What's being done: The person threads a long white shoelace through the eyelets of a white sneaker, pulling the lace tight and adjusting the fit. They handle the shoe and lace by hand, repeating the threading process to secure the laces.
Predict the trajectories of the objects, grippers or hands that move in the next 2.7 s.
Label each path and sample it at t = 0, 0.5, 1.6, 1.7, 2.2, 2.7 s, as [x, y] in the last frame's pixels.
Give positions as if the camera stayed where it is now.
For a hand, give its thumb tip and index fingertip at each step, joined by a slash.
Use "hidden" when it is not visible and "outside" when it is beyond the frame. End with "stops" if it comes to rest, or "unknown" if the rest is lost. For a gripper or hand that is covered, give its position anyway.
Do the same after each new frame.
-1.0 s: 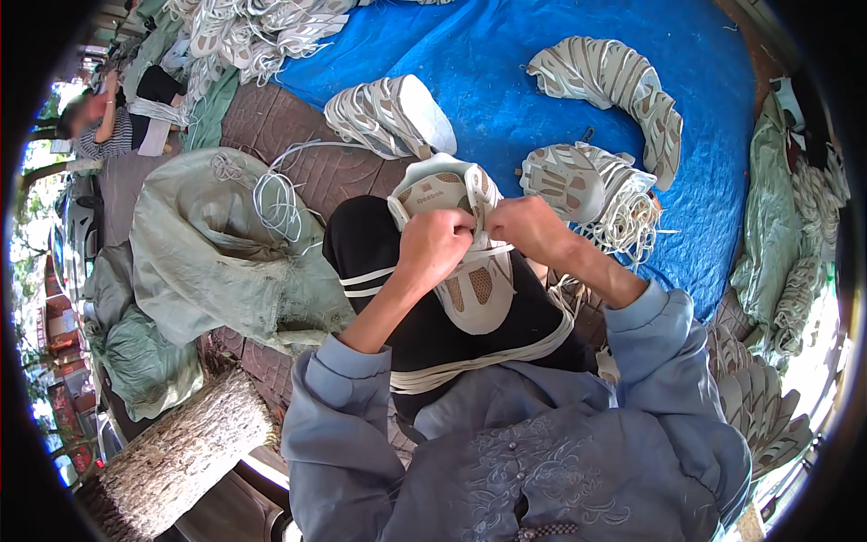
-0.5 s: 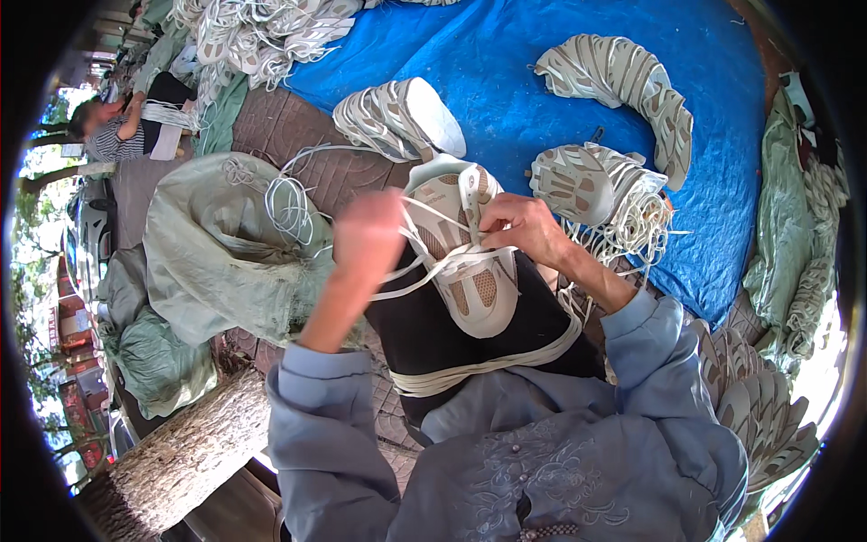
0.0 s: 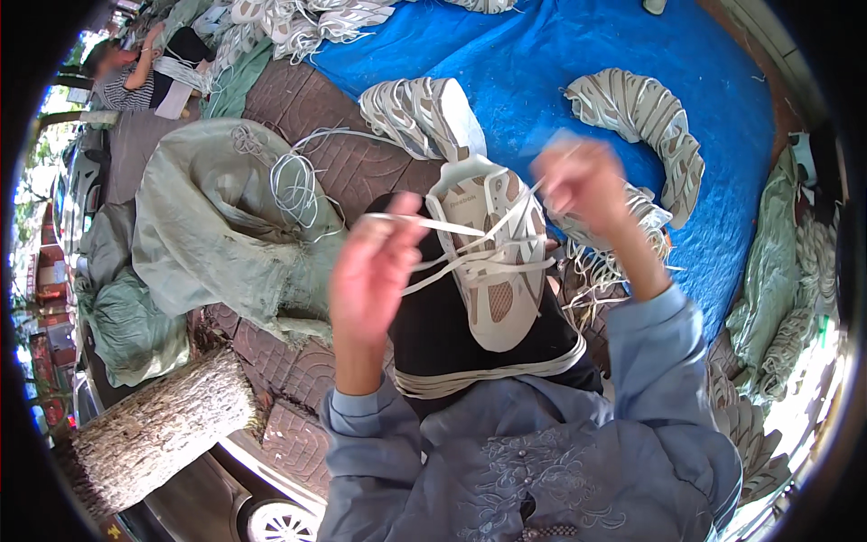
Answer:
left hand: [353, 225]/[372, 215] [242, 233]/[232, 226] [442, 240]/[448, 231] [442, 238]/[449, 229] [453, 236]/[451, 233] [392, 229]/[398, 217]
right hand: [561, 170]/[554, 177] [695, 159]/[694, 153] [557, 188]/[548, 184] [563, 185]/[557, 180] [516, 246]/[503, 234] [551, 218]/[540, 204]

